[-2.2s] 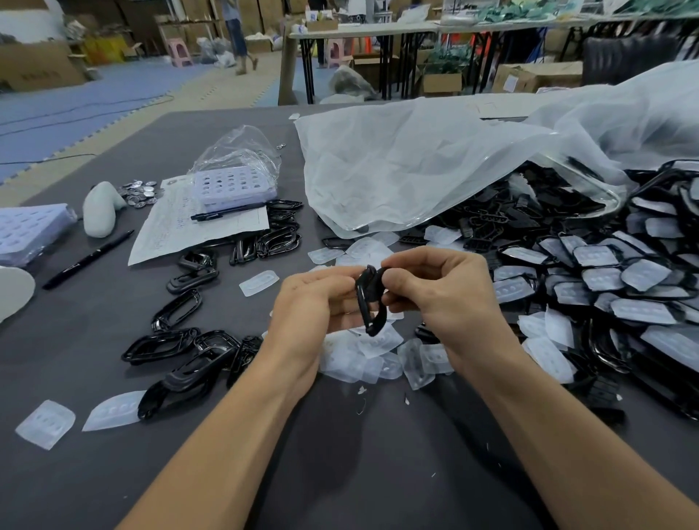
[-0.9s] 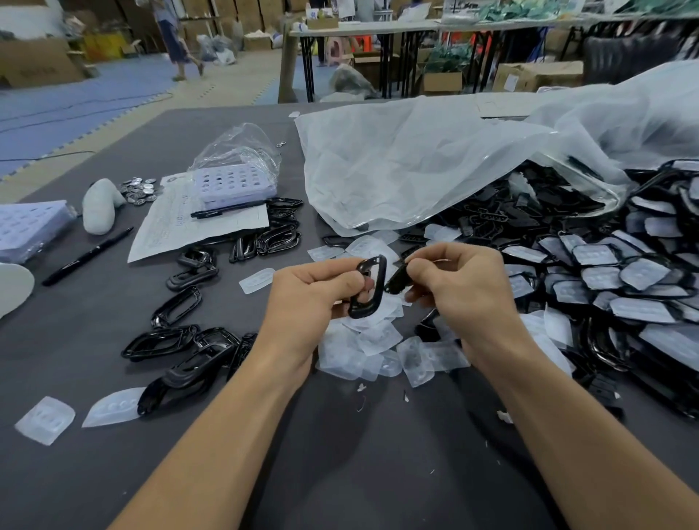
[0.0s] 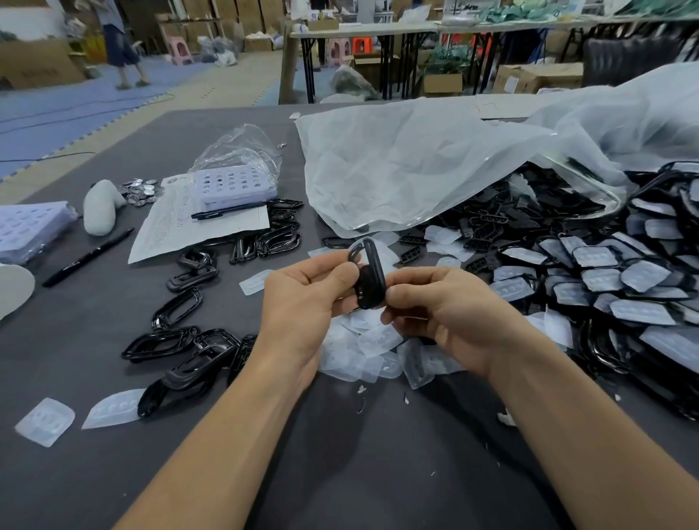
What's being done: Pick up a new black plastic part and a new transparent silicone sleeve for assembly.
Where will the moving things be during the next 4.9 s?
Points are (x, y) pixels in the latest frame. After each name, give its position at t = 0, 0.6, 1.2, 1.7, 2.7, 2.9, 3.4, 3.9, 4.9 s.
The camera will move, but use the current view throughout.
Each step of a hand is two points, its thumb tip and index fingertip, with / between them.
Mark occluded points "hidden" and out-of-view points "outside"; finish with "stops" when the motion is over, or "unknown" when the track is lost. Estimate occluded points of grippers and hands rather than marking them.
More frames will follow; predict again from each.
glossy black plastic frame: (367, 273) (376, 291) (368, 269) (374, 271) (338, 263) (343, 268) (369, 287) (370, 303) (373, 309)
small black button insert: (369, 284) (377, 290) (369, 267) (358, 265) (338, 262) (343, 267) (369, 286) (370, 301) hidden
translucent silicone sleeve: hidden hidden hidden hidden (388, 280) (396, 259) (400, 268) (393, 274) (372, 309)
left hand: (354, 270)/(361, 260) (370, 284)/(371, 270) (373, 281)/(375, 274) (373, 271)/(370, 262) (331, 264)/(340, 248) (336, 269)/(343, 252) (361, 284)/(374, 265) (364, 302)/(376, 283) (376, 336)/(392, 290)
right hand: (384, 301)/(371, 291) (379, 301)/(370, 285) (378, 297)/(370, 282) (385, 285)/(379, 280) (388, 275)/(384, 276) (399, 260)/(394, 267) (400, 270)/(393, 248) (389, 267)/(396, 262) (366, 302)/(373, 303)

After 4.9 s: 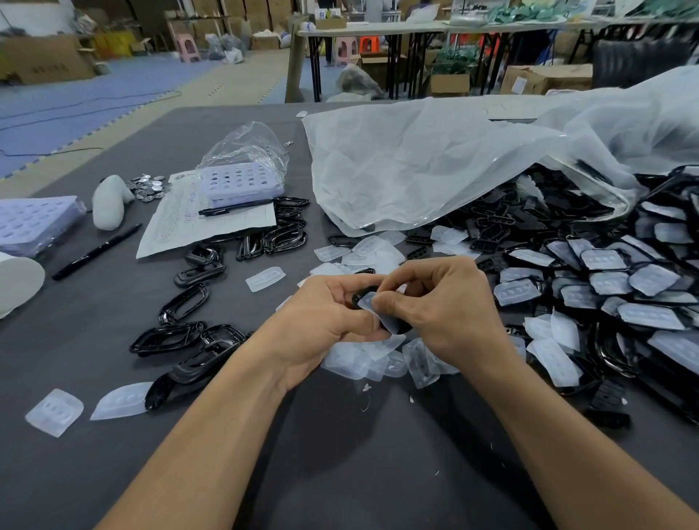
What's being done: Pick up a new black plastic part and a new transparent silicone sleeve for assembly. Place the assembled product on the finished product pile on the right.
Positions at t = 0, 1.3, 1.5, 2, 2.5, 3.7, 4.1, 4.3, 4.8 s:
glossy black plastic frame: (380, 308) (382, 297) (384, 296) (381, 292) (378, 289) (381, 286) (387, 282) (389, 287) (525, 266)
translucent silicone sleeve: (379, 308) (377, 296) (380, 295) (379, 292) (377, 299) (379, 287) (383, 283) (385, 288) (523, 262)
left hand: (382, 335)/(399, 290) (366, 298)/(388, 282) (363, 294)/(380, 288) (364, 292)/(377, 280) (373, 286)/(382, 284) (367, 296)/(377, 280) (358, 289)/(369, 278) (360, 291)/(368, 279) (356, 282)/(360, 259)
right hand: (373, 300)/(380, 301) (392, 287)/(393, 285) (393, 286)/(393, 281) (396, 287)/(388, 282) (382, 287)/(377, 296) (399, 294)/(382, 277) (395, 299)/(384, 262) (397, 304)/(385, 267) (527, 280)/(528, 252)

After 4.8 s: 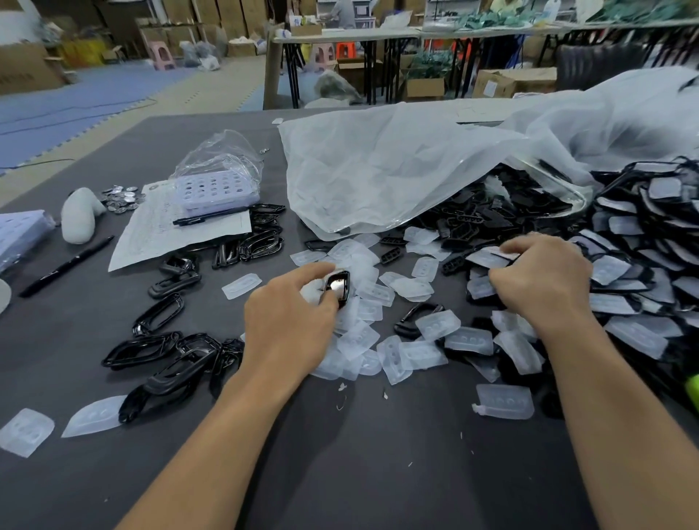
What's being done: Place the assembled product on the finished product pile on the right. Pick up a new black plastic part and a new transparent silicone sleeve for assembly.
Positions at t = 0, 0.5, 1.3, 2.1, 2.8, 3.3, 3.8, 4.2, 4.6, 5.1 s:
small black and chrome piece: (336, 288) (339, 288) hidden hidden hidden (307, 339) stops
glossy black plastic frame: hidden hidden (256, 345) (331, 305) (324, 317) (319, 314) (321, 313) (332, 304) (341, 315) (328, 291)
translucent silicone sleeve: hidden hidden hidden (386, 265) (350, 279) hidden hidden hidden hidden hidden
left hand: (331, 284)/(335, 262) (333, 304)/(346, 278) (256, 357)/(268, 334) (313, 271)/(326, 249) (342, 283)/(339, 267) (322, 270)/(318, 259) (315, 298)/(317, 288) (322, 285)/(317, 244) (335, 297)/(344, 283) (312, 277)/(311, 268)
right hand: (496, 275)/(496, 248) (374, 299)/(354, 265) (368, 300)/(372, 279) (393, 237)/(389, 265) (357, 288)/(354, 286) (360, 273)/(365, 274) (434, 276)/(411, 265) (430, 298)/(406, 310) (418, 308)/(411, 315) (388, 280)/(378, 261)

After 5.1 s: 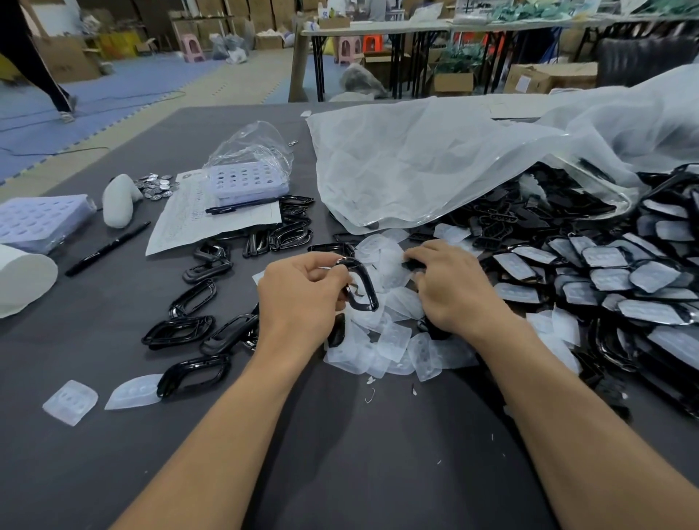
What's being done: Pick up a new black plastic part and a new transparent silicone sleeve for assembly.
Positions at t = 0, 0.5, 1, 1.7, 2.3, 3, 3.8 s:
glossy black plastic frame: (357, 284) (363, 288) (369, 293) (368, 259) (384, 278) (378, 276) (388, 285)
small black button insert: (413, 263) (413, 280) (384, 277) (403, 259) (411, 249) (379, 275) (388, 284)
left hand: (341, 269)/(341, 261) (347, 272)/(352, 270) (349, 272)/(363, 265) (349, 268)/(351, 256) (365, 284)/(370, 258) (360, 284)/(368, 258) (387, 302)/(391, 290)
right hand: (416, 276)/(405, 257) (416, 257)/(415, 262) (397, 271)/(394, 264) (412, 256)/(414, 254) (420, 256)/(422, 244) (401, 278)/(386, 248) (396, 284)/(396, 262)

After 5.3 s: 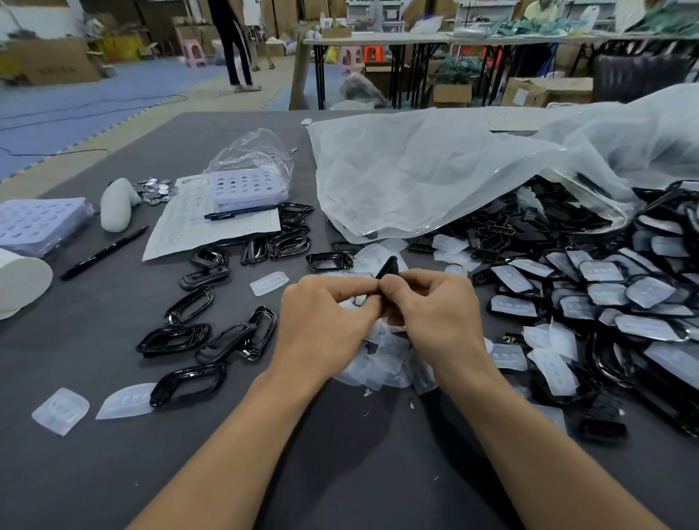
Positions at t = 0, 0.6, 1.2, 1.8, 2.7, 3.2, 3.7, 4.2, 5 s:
glossy black plastic frame: (387, 278) (353, 298) (344, 293) (367, 304) (363, 301) (368, 292) (377, 289) stops
small black button insert: hidden (353, 298) (344, 293) (367, 303) (363, 300) hidden hidden hidden hidden
translucent silicone sleeve: hidden hidden (415, 286) (409, 263) (398, 270) (371, 286) (374, 287) (377, 286) (373, 292)
left hand: (380, 295)/(395, 277) (351, 289)/(352, 271) (342, 285)/(339, 274) (362, 296)/(363, 282) (362, 290)/(361, 279) (373, 283)/(361, 275) (375, 284)/(383, 278) (376, 290)/(378, 281) (361, 282)/(375, 280)
right hand: (385, 278)/(377, 290) (406, 275)/(397, 282) (424, 282)/(410, 288) (408, 262)/(400, 262) (391, 282)/(405, 277) (379, 289)/(382, 288) (384, 286)/(392, 304) (384, 284)/(395, 305) (384, 294)/(378, 293)

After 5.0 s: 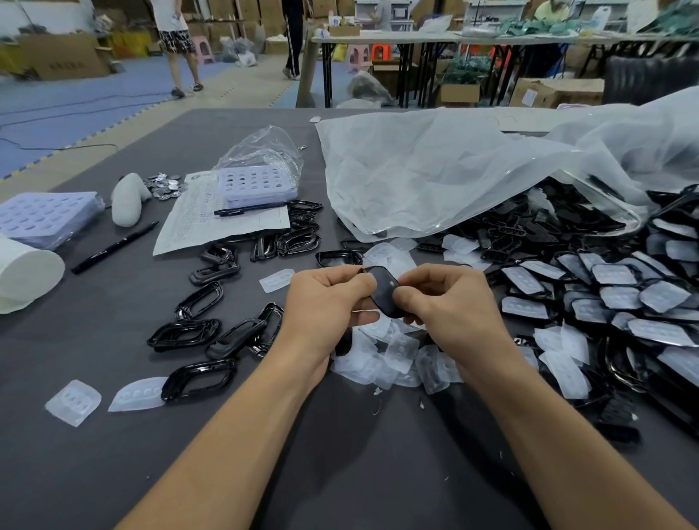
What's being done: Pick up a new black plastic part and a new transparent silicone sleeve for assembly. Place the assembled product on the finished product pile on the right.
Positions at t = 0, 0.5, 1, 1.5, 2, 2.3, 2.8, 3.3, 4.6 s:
glossy black plastic frame: (386, 292) (388, 300) (399, 305) (390, 287) (390, 289) (408, 288) (537, 268) hidden hidden
translucent silicone sleeve: (383, 291) (386, 299) (396, 304) (385, 286) (387, 289) (403, 288) (535, 265) hidden hidden
glossy black plastic frame: (266, 329) (266, 329) (266, 329) (266, 329) (266, 329) (266, 329) hidden hidden (336, 287)
left hand: (371, 280)/(385, 279) (372, 282)/(378, 272) (385, 296)/(390, 295) (370, 281)/(371, 278) (374, 297)/(372, 280) (376, 292)/(389, 273) (345, 285)/(367, 267) (294, 302)/(306, 276) (333, 268)/(338, 265)
right hand: (394, 293)/(388, 291) (398, 306)/(384, 297) (397, 292)/(394, 279) (393, 291)/(387, 269) (407, 288)/(392, 276) (413, 290)/(411, 284) (544, 281)/(542, 258) (412, 286)/(400, 258) (499, 286)/(468, 271)

